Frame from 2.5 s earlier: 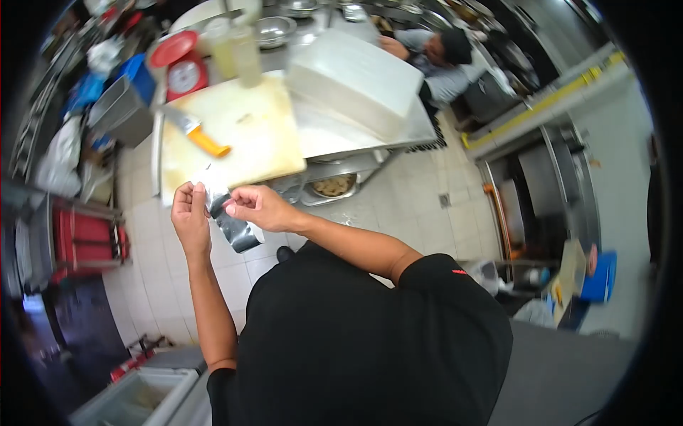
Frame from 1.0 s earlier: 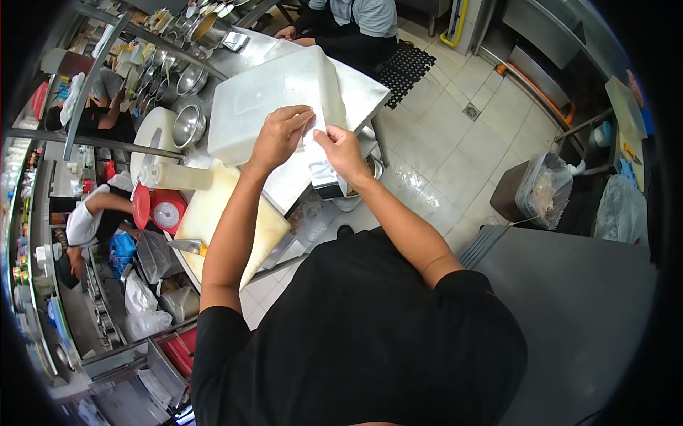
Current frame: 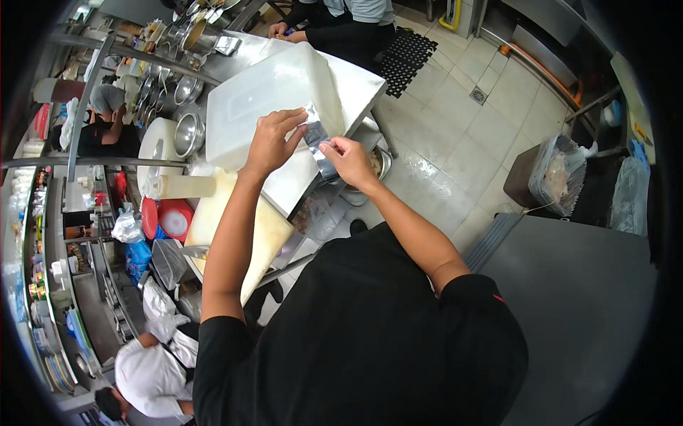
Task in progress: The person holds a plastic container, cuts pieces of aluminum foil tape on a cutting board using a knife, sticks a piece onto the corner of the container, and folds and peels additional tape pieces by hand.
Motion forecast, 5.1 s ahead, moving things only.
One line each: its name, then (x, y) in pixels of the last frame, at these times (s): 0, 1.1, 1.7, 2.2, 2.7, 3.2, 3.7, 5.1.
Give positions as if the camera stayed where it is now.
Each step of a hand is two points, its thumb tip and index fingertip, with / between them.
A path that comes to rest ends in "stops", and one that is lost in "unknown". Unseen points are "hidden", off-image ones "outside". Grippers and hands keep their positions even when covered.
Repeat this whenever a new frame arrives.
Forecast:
right hand: (322, 147)/(327, 152) (322, 135)/(327, 147) (321, 135)/(324, 146) (320, 136)/(325, 146) (322, 135)/(327, 148) stops

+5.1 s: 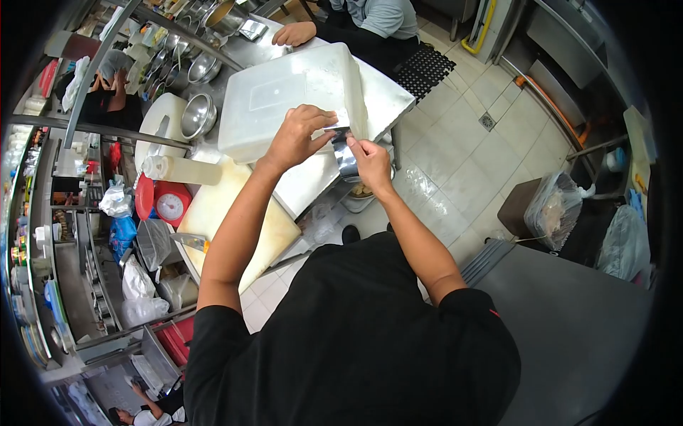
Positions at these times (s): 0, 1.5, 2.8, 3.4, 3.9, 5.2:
silver aluminum foil tape strip: (344, 147) (330, 169) (344, 137) (345, 138) (343, 145) (342, 143)
left hand: (330, 135)/(336, 121) (313, 174)/(313, 157) (331, 134)/(335, 119) stops
right hand: (350, 140)/(356, 157) (341, 172)/(345, 173) (351, 143)/(352, 145) stops

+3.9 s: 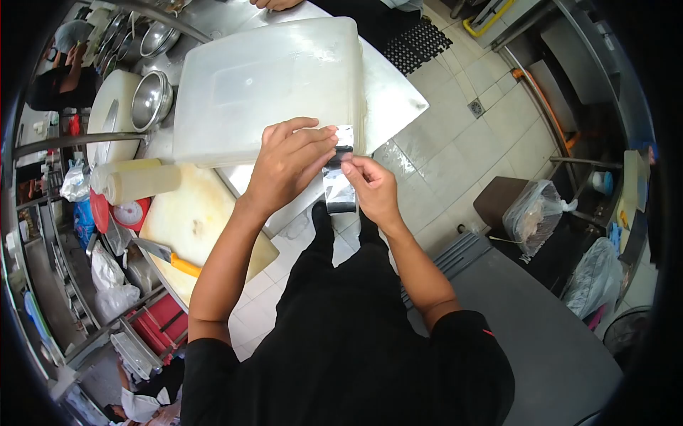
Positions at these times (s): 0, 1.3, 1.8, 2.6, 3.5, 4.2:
silver aluminum foil tape strip: (339, 169) (338, 164) (339, 164) (275, 274) (190, 348) (180, 351)
left hand: (325, 156)/(333, 141) (328, 156)/(332, 144) (329, 156)/(332, 145) (272, 287)/(254, 285) (203, 356)/(191, 348) (196, 361)/(186, 355)
right hand: (345, 166)/(342, 163) (343, 156)/(340, 162) (344, 159)/(340, 161) (292, 279)/(290, 272) (202, 354)/(194, 343) (194, 357)/(183, 346)

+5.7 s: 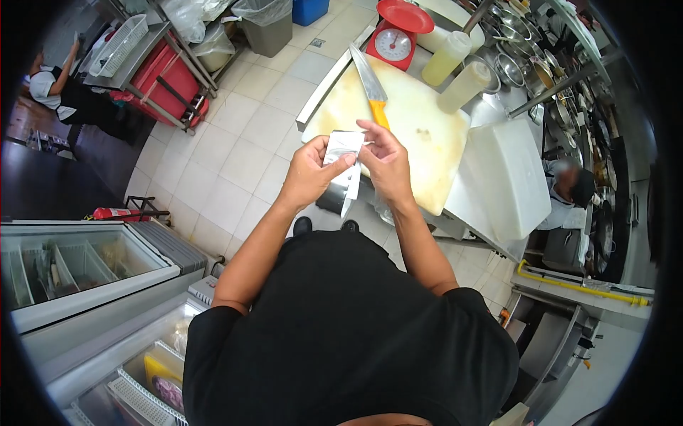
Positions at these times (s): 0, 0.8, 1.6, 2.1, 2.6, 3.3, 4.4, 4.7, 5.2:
silver aluminum foil tape strip: (343, 168) (343, 169) (342, 168) (339, 167) (343, 169) (336, 163) (285, 137) (286, 137) (303, 152)
yellow-handled kitchen knife: (376, 96) (376, 96) (376, 96) (376, 96) (376, 96) (376, 96) (401, 161) (390, 165) (377, 166)
left hand: (351, 158)/(347, 144) (352, 158)/(350, 156) (350, 169)/(357, 174) (348, 171)/(352, 178) (347, 173)/(352, 186) (334, 161)/(342, 178) (268, 122)/(291, 131) (275, 124)/(294, 136) (296, 141)/(307, 156)
right hand: (358, 142)/(356, 130) (362, 146)/(358, 136) (356, 137)/(354, 135) (350, 143)/(352, 137) (353, 138)/(350, 145) (350, 132)/(346, 133) (434, 199)/(430, 177) (427, 203)/(421, 183) (409, 198)/(403, 179)

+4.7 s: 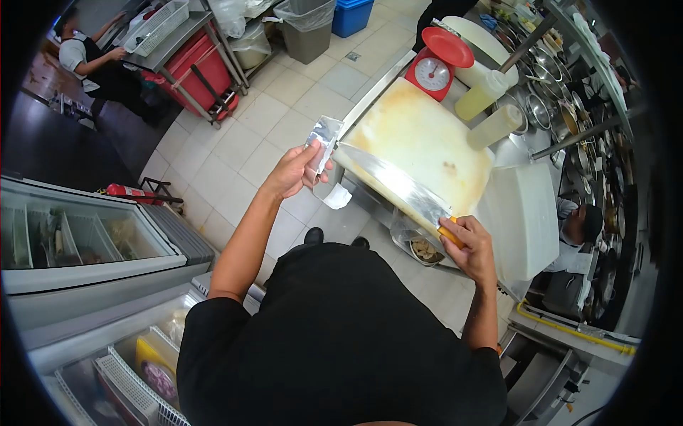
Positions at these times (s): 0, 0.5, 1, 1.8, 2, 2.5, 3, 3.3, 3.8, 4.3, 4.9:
silver aluminum foil tape strip: (322, 154) (337, 172) (356, 186) (312, 188) (348, 171) (369, 171) (377, 180) (375, 181) (389, 169) (385, 165) (383, 158)
yellow-handled kitchen knife: (418, 198) (407, 198) (399, 191) (465, 170) (447, 160) (456, 158) (474, 176) stops
left hand: (314, 140)/(329, 154) (332, 161)/(340, 177) (356, 178)/(360, 195) (315, 180)/(317, 192) (346, 168)/(345, 183) (370, 166)/(370, 182) (373, 181)/(376, 193) (372, 185)/(376, 197) (373, 173)/(378, 181) (365, 166)/(372, 146) (367, 165)/(375, 142)
right hand: (447, 239)/(445, 220) (431, 232)/(429, 213) (417, 226)/(417, 206) (471, 207)/(474, 193) (456, 194)/(460, 181) (447, 178)/(453, 165) (400, 163)/(397, 152) (398, 165)/(394, 157) (419, 145)/(417, 139) (421, 142)/(420, 135) (418, 137)/(415, 131)

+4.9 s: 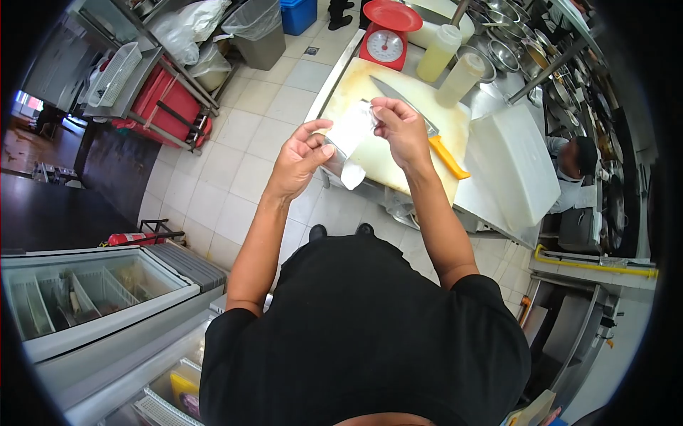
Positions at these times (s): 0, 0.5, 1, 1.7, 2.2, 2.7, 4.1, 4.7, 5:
silver aluminum foil tape strip: (347, 138) (331, 150) (328, 148) (331, 150) (322, 147) (317, 157) (319, 162) (343, 179) (347, 184)
yellow-handled kitchen knife: (428, 129) (428, 129) (428, 129) (428, 129) (428, 129) (428, 129) (423, 178) (408, 177) (398, 174)
left hand: (331, 149)/(334, 125) (316, 141)/(324, 125) (295, 124)/(306, 124) (306, 121)/(307, 122) (307, 131)/(325, 124) (314, 140)/(328, 137) (318, 136)/(335, 148) (351, 160)/(358, 169) (358, 166)/(365, 175)
right hand: (377, 108)/(373, 103) (370, 128)/(364, 129) (359, 153)/(362, 152) (351, 160)/(347, 165) (337, 160)/(335, 167) (374, 154)/(372, 154) (452, 216)/(452, 196) (427, 210)/(427, 190) (416, 204)/(416, 185)

